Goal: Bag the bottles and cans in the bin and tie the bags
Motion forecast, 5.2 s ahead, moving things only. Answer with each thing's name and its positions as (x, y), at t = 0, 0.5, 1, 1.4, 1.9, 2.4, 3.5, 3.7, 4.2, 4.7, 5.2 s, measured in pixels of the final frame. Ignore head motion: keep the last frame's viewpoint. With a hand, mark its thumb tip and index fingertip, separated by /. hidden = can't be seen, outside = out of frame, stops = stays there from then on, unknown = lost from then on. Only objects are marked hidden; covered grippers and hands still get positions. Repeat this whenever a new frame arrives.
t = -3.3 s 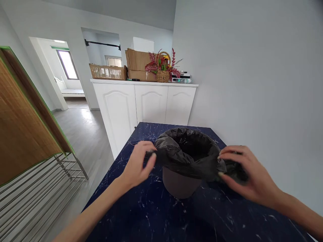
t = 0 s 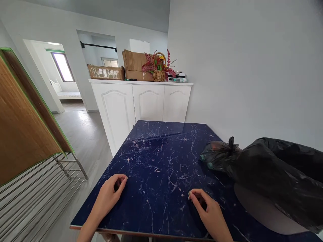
black plastic trash bag: (220, 157) (220, 157) (220, 157) (220, 157) (220, 157) (220, 157) (224, 151) (225, 152) (218, 151) (209, 151) (188, 151)
left hand: (127, 179)/(127, 180) (129, 179)/(128, 179) (129, 180)/(128, 179) (143, 158)/(143, 158) (144, 153)/(144, 155) (146, 155)/(146, 157) (149, 156)/(149, 158) (149, 156)/(149, 157) (149, 156)/(149, 158) (149, 157)/(149, 158) (151, 157)/(152, 157)
right hand: (190, 194)/(188, 197) (190, 192)/(189, 197) (189, 182)/(189, 189) (177, 157)/(178, 161) (179, 152)/(179, 157) (181, 152)/(181, 157) (211, 144)/(215, 138) (212, 146)/(218, 141) (194, 150)/(195, 147) (211, 143)/(211, 138) (179, 155)/(177, 150)

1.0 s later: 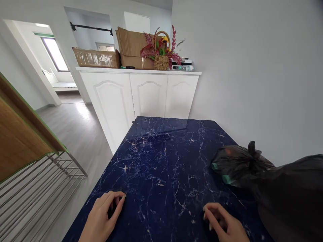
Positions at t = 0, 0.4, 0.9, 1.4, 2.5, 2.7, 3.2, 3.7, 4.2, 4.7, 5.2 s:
black plastic trash bag: (240, 166) (240, 166) (240, 166) (240, 166) (246, 161) (244, 161) (236, 160) (226, 161) (200, 160) (173, 176) (171, 174)
left hand: (125, 201)/(124, 197) (142, 168)/(143, 167) (144, 162)/(144, 163) (147, 165)/(147, 166) (150, 166)/(150, 167) (150, 166)/(151, 166) (150, 166)/(150, 167) (150, 167)/(150, 167) (153, 169)/(154, 167) (160, 174)/(160, 167) (155, 169)/(157, 167)
right hand: (203, 206)/(202, 211) (186, 169)/(187, 173) (189, 162)/(188, 166) (191, 162)/(190, 168) (229, 153)/(235, 144) (229, 153)/(236, 147) (206, 158)/(206, 153) (231, 153)/(230, 146) (189, 167)/(186, 160) (187, 181)/(175, 179) (181, 178)/(177, 171)

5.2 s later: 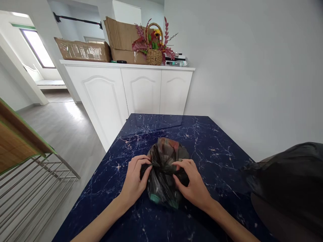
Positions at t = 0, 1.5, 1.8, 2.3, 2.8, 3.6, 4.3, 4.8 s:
black plastic trash bag: (166, 171) (145, 187) (144, 186) (146, 172) (140, 202) (160, 221) stops
clear bottle with teal cap: hidden hidden hidden hidden (149, 189) (137, 186) (95, 159) (105, 154)
clear bottle with teal cap: hidden hidden hidden hidden (165, 192) (171, 190) (198, 198) (208, 212)
left hand: (149, 167)/(150, 165) (138, 171)/(139, 165) (127, 164)/(130, 162) (145, 164)/(145, 157) (127, 209)/(118, 224) (121, 196)/(121, 186) (86, 143)/(84, 138) (104, 142)/(93, 130)
right hand: (176, 175)/(172, 167) (174, 183)/(163, 178) (158, 171)/(150, 158) (163, 164)/(161, 159) (178, 214)/(172, 210) (177, 192)/(164, 189) (198, 201)/(188, 197) (210, 216)/(200, 187)

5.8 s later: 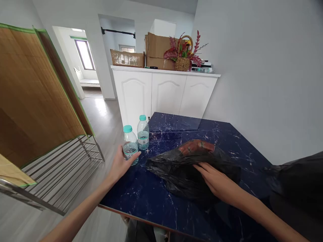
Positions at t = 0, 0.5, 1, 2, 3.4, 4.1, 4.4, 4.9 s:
black plastic trash bag: (189, 171) (189, 171) (189, 171) (189, 171) (199, 166) (244, 190) (236, 187) (211, 187)
clear bottle with teal cap: (130, 145) (132, 141) (137, 140) stops
orange soda can: hidden (186, 151) (186, 154) (124, 165) (130, 158) stops
orange soda can: hidden hidden hidden hidden (207, 158) (211, 198) (203, 197) (132, 192)
left hand: (139, 152)/(130, 143) (140, 152)/(126, 140) (139, 165)/(130, 156) (132, 172)/(123, 162) (131, 171)/(115, 156) (219, 197)/(204, 167) (215, 195)/(201, 172) (142, 196)/(128, 172)
right hand: (205, 176)/(193, 166) (197, 156)/(188, 146) (190, 159)/(183, 148) (201, 170)/(192, 165) (203, 163)/(202, 158) (215, 199)/(203, 181) (212, 198)/(198, 179) (209, 173)/(208, 155)

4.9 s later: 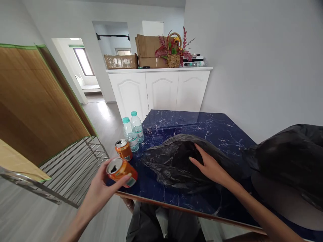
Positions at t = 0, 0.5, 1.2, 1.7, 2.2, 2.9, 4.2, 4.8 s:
black plastic trash bag: (182, 163) (185, 165) (198, 159) (202, 168) (219, 203) (224, 202) (191, 179) (183, 172)
orange soda can: (123, 173) (113, 162) stops
left hand: (129, 174)/(120, 159) (123, 163)/(106, 154) (162, 152)/(164, 148) (167, 188)/(160, 189) outside (178, 148)/(170, 147) (160, 170)/(163, 156) (159, 172)/(161, 154)
right hand: (191, 156)/(193, 143) (198, 179)/(197, 160) (217, 156)/(219, 130) (233, 168)/(225, 158) (234, 177)/(207, 171) (252, 189)/(245, 190) (199, 138)/(201, 137) (184, 168)/(184, 154)

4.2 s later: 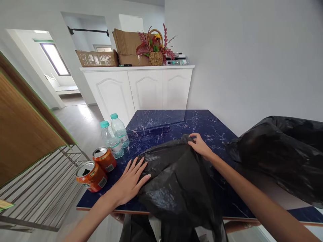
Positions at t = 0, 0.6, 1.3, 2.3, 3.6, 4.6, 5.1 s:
black plastic trash bag: (179, 185) (172, 180) (172, 176) (164, 167) (163, 172) (173, 164) (176, 169)
left hand: (147, 178)/(150, 162) (147, 181)/(148, 160) (145, 205)/(150, 185) (143, 174)/(149, 163) unknown
right hand: (186, 139)/(187, 137) (173, 172)/(172, 157) (221, 201)/(212, 190) (174, 154)/(172, 144) (157, 173)/(149, 171) (175, 197)/(165, 170) (187, 166)/(181, 152)

